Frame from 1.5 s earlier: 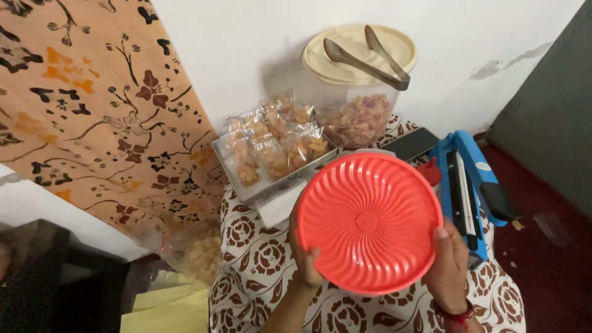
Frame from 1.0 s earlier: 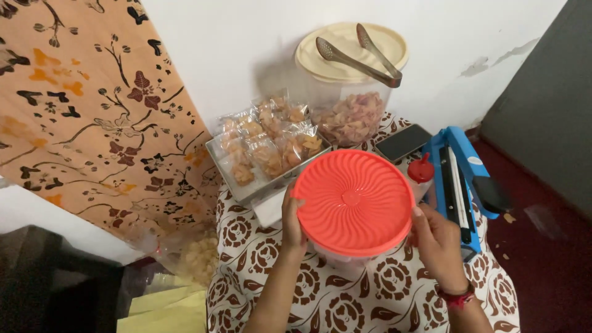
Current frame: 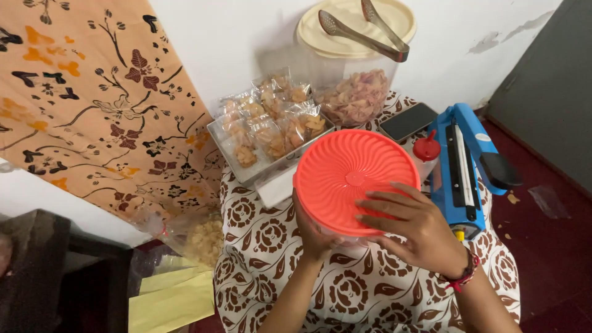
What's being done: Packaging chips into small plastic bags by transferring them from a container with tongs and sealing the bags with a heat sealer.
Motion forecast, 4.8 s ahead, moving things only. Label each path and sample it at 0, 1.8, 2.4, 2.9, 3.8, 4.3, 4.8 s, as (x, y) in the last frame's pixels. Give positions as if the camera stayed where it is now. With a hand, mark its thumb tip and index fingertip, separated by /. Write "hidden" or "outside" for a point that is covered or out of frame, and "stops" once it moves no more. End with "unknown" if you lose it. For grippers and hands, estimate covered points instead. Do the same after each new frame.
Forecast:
red round lid: (356, 181) (523, 256) (393, 267) (383, 240) (372, 236) stops
translucent round tub of chips: (352, 227) (363, 167) (364, 151) (357, 145) stops
left hand: (342, 239)/(301, 179) (308, 161)/(306, 136) (328, 153)/(328, 130) (332, 156)/(330, 136) (324, 157)/(327, 142) (312, 173)/(312, 148) (297, 194)/(281, 167)
right hand: (368, 237)/(358, 218) (580, 318)/(572, 315) (456, 273)/(434, 263) (433, 256)/(415, 246) (432, 266)/(416, 252) (440, 270)/(436, 252) (415, 262)/(409, 246)

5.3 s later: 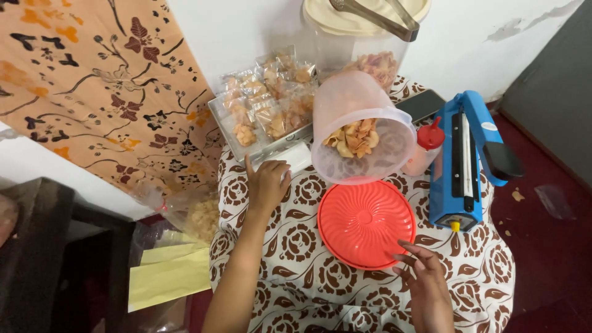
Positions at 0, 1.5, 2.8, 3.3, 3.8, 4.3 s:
small clear plastic bag: hidden hidden hidden (294, 180) (291, 177) (307, 204)
left hand: (289, 173)/(289, 169) (289, 183)/(290, 181) (295, 185)/(295, 189) (296, 185)/(294, 192) (293, 183)/(295, 183) (315, 203)/(317, 203)
right hand: (419, 260)/(407, 247) (411, 216)/(406, 216) (406, 214)/(407, 214) stops

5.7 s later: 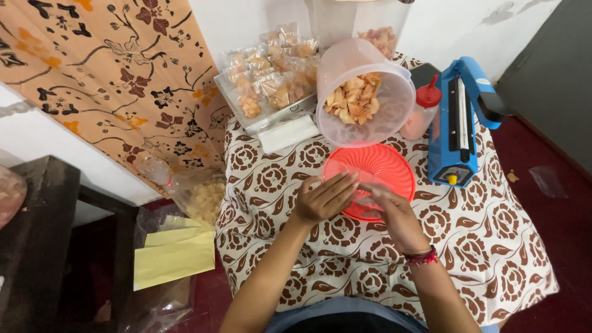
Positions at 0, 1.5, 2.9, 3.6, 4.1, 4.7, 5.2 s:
metal tongs: outside outside outside outside (434, 15) (392, 121) (403, 131)
small clear plastic bag: (356, 179) (360, 189) (328, 158) (329, 150) (318, 146) (324, 147) (323, 150)
left hand: (354, 192)/(356, 185) (342, 176)/(339, 164) (333, 154)/(324, 149) (337, 152)/(327, 145) (320, 153)/(313, 145) (329, 155)/(322, 147) (327, 159)/(322, 146)
right hand: (375, 194)/(359, 188) (381, 211)/(381, 183) (394, 147)/(395, 137) outside (461, 53)/(476, 25) (427, 127)/(424, 145) (449, 136)/(441, 130)

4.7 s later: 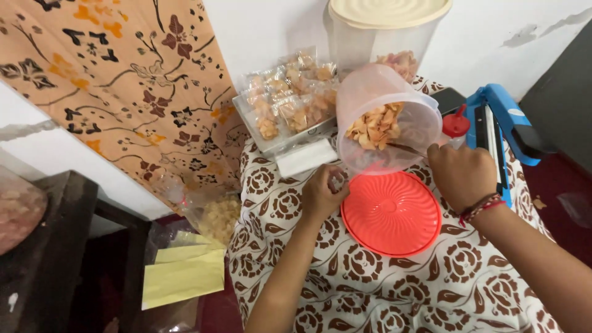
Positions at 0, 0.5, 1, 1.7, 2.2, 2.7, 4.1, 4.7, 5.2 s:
metal tongs: (414, 150) (427, 163) (453, 152) (440, 150) (414, 164) (411, 158) (439, 160) (457, 139) (414, 182)
small clear plastic bag: (342, 174) (341, 176) (346, 178) (352, 177) (347, 179) (346, 178) (350, 185) stops
left hand: (347, 182)/(340, 174) (345, 185)/(340, 172) (348, 194)/(346, 177) (353, 201)/(350, 185) (357, 196)/(343, 182) (356, 193)/(341, 178) (360, 204)/(344, 189) stops
right hand: (451, 157)/(449, 176) (478, 170)/(469, 163) (520, 192)/(502, 151) (518, 165)/(485, 142) (435, 168)/(449, 175) (438, 165)/(446, 170) (488, 175)/(464, 147) (523, 159)/(502, 124) (458, 183)/(443, 174)

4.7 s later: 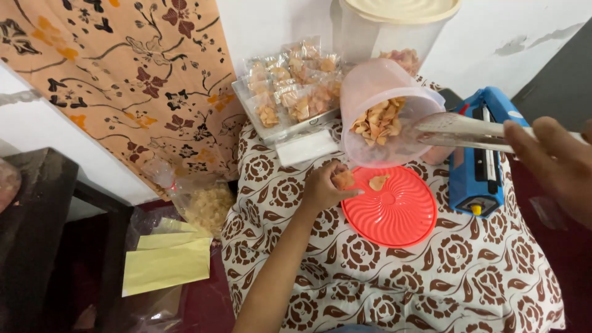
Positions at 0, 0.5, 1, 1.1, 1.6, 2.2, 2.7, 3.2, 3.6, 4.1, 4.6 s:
metal tongs: (467, 133) (420, 173) (446, 161) (460, 147) (441, 148) (435, 144) (448, 128) (419, 143) (396, 134) (427, 138) (435, 147)
small clear plastic bag: (350, 175) (347, 174) (349, 175) (348, 174) (348, 173) (348, 173) (345, 169) (358, 176) (346, 160) (347, 162) (349, 164)
left hand: (360, 193)/(344, 175) (360, 191)/(344, 175) (360, 191)/(344, 176) (361, 191)/(344, 176) (359, 192)/(343, 177) (360, 192)/(342, 177) (356, 187)/(338, 177) (362, 175)/(348, 168) (351, 171)/(337, 164) (358, 175)/(340, 166) (361, 179)/(341, 170)
right hand: (526, 155)/(510, 120) (461, 177)/(447, 167) (507, 165)/(481, 152) (524, 168)/(498, 145) (489, 160)/(467, 148) (490, 158)/(463, 141) (510, 148)/(489, 121) (440, 156)/(458, 163) (420, 152)/(420, 157) (449, 153)/(451, 144) (468, 167)/(473, 155)

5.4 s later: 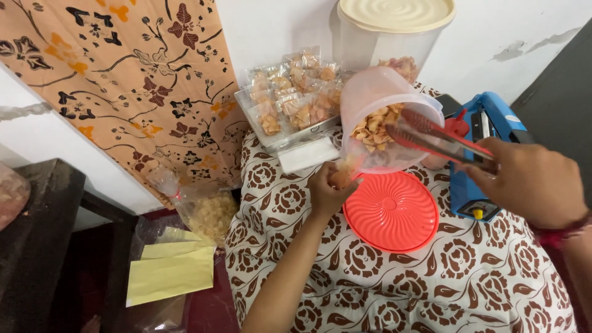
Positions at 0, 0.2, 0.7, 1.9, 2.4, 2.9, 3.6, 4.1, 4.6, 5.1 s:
metal tongs: (442, 142) (426, 145) (396, 146) (467, 152) (458, 146) (446, 191) (460, 170) (442, 159) (455, 149) (408, 195)
small clear plastic bag: (345, 170) (341, 171) (348, 174) (361, 177) (362, 179) (335, 169) (357, 177) (358, 178) (354, 177) (343, 167)
left hand: (356, 180)/(341, 182) (354, 180)/(343, 182) (362, 187)/(341, 177) (367, 194)/(352, 182) (371, 196)/(354, 182) (357, 177)/(342, 181) (370, 191)/(347, 184) (371, 194)/(349, 184) (366, 188)/(346, 184) (349, 176)/(343, 169)
right hand: (465, 168)/(489, 163) (439, 174)/(460, 149) (430, 161)/(425, 163) (507, 166)/(497, 147) (495, 159)/(485, 140) (487, 207)/(489, 194) (502, 185)/(499, 174) (513, 179)/(483, 160) (501, 179)/(501, 154) (415, 224)/(440, 209)

